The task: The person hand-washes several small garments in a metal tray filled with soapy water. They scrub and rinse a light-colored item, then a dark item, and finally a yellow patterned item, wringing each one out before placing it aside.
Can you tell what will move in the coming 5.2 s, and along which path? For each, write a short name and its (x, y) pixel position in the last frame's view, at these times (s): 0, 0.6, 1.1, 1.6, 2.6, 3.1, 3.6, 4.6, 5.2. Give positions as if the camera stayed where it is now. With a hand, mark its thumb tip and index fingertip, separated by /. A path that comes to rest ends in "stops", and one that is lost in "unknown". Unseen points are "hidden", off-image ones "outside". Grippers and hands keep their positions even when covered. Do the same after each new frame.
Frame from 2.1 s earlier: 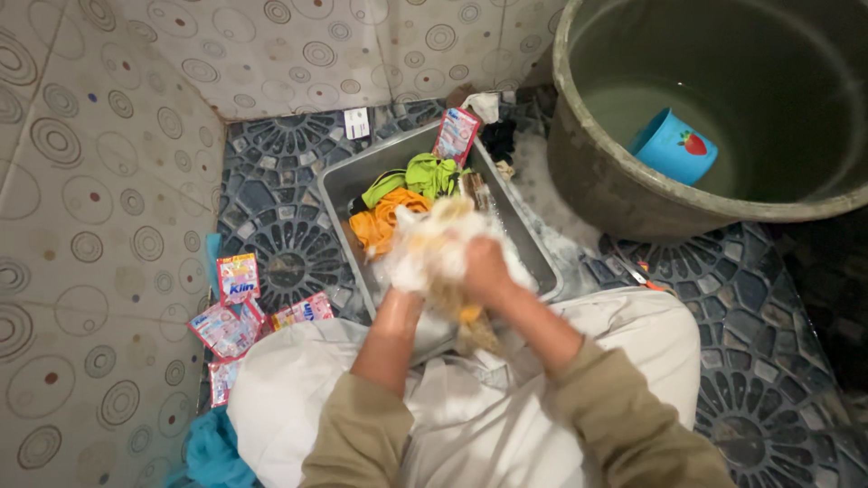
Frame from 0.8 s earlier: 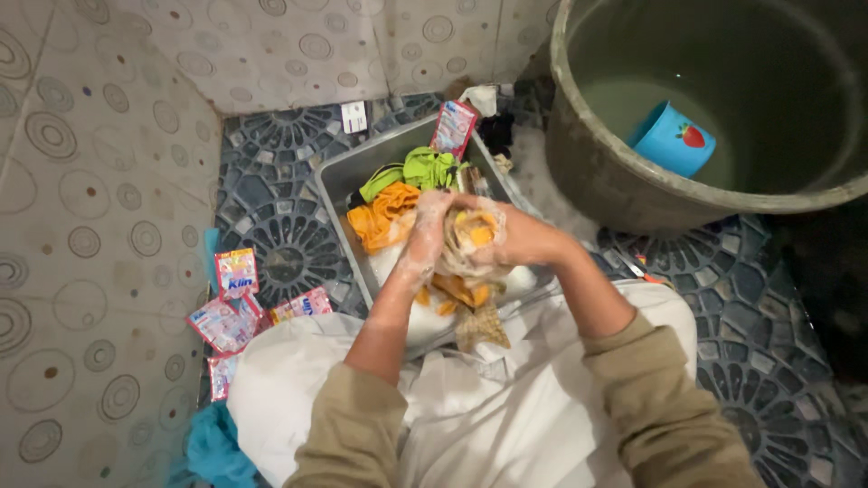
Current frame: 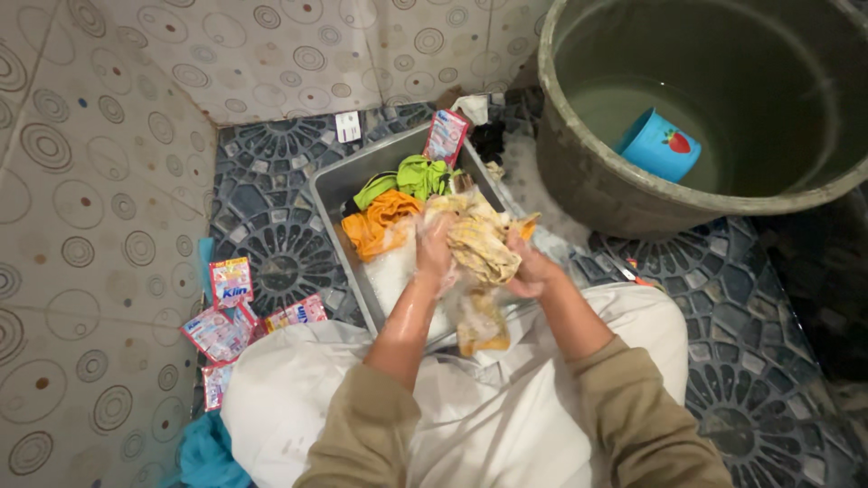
yellow patterned garment with orange trim: (477, 255) (449, 250) (475, 240) (506, 241) (396, 286) (461, 237) (458, 234) (464, 166) (411, 251)
gray rectangular wash tray: (411, 237) (411, 237) (411, 237) (421, 236) (319, 183) (304, 183) (311, 179) (285, 181) (285, 181)
wooden scrub brush: (468, 188) (468, 188) (468, 188) (468, 188) (468, 188) (413, 181) (489, 232) (583, 63) (479, 193)
left hand: (451, 219)/(456, 212) (395, 196)/(448, 187) (467, 234)/(454, 213) (460, 197)/(462, 202) (419, 178)/(410, 182) (415, 203)/(403, 199) (392, 240)/(395, 211) (387, 160)/(375, 139) (447, 169)/(472, 150)
right hand: (499, 231)/(474, 219) (455, 259)/(456, 205) (481, 217)/(479, 203) (517, 217)/(515, 213) (399, 243)/(395, 254) (464, 206)/(471, 193) (484, 250)/(489, 221) (549, 91)/(563, 60) (477, 218)/(486, 180)

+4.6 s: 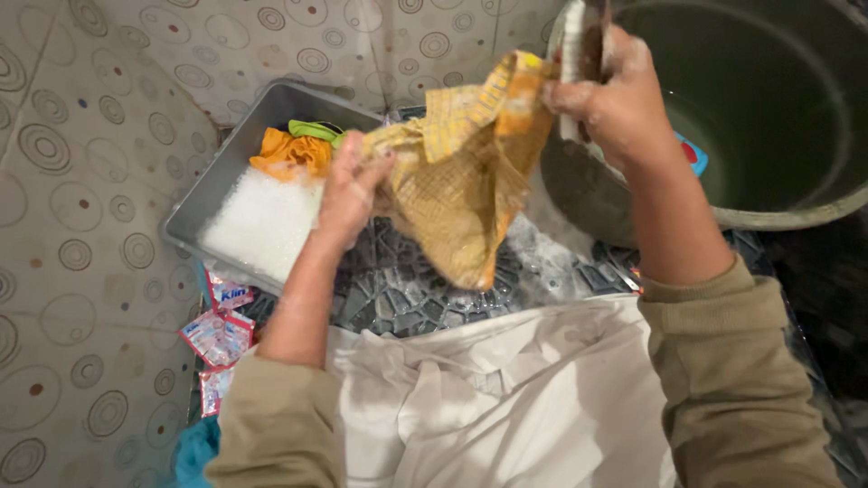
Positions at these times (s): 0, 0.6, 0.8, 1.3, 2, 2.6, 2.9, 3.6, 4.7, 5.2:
yellow patterned garment with orange trim: (461, 169) (408, 254) (426, 223) (403, 237) (423, 266) (448, 214) (434, 138) (388, 171) (421, 253) (331, 238)
wooden scrub brush: (582, 65) (480, 197) (505, 161) (466, 245) (555, 252) stops
left hand: (386, 163)/(375, 142) (444, 172)/(468, 152) (414, 170)/(408, 131) (372, 239)/(366, 231) (429, 230)/(420, 219) (449, 134)/(453, 125) (387, 49)/(389, 2) (345, 114)/(289, 77) (354, 191)/(351, 178) (257, 197)/(252, 172)
right hand: (546, 94)/(561, 62) (477, 222)/(487, 185) (493, 189)/(500, 158) (477, 258)/(479, 237) (489, 247)/(500, 219) (510, 159)/(470, 146) (469, 210)/(458, 192) (457, 183)/(455, 180) (437, 253)/(435, 213) (418, 277)/(415, 255)

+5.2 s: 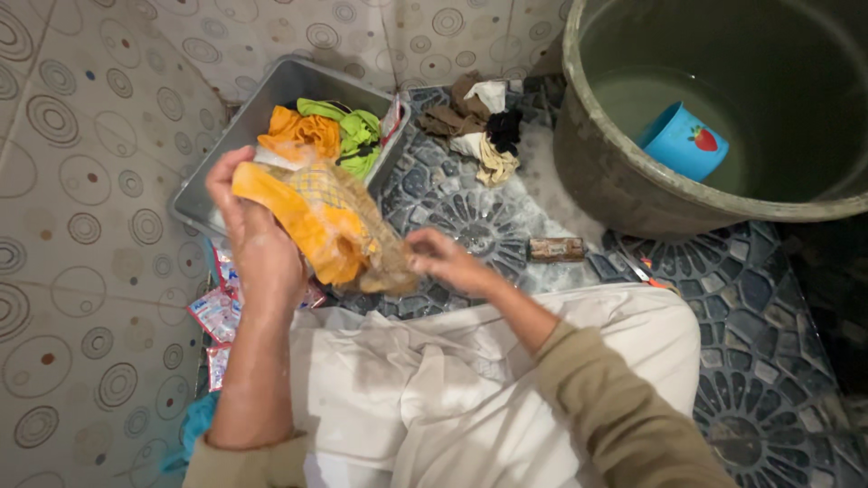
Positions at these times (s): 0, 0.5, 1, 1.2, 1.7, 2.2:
yellow patterned garment with orange trim: (325, 224) (389, 264) (407, 236) stops
wooden scrub brush: (555, 249) (555, 249) (555, 249) (555, 249) (555, 249) (531, 221)
left hand: (247, 181)/(243, 156) (326, 234)/(286, 164) (423, 275)/(430, 238) (420, 284)/(413, 254) (409, 264)/(393, 232) (434, 274)/(428, 243)
right hand: (417, 264)/(415, 243) (523, 218)/(521, 215) (518, 252)/(516, 237) (523, 249)/(515, 240) (509, 240)/(516, 233) (524, 236)/(530, 211)

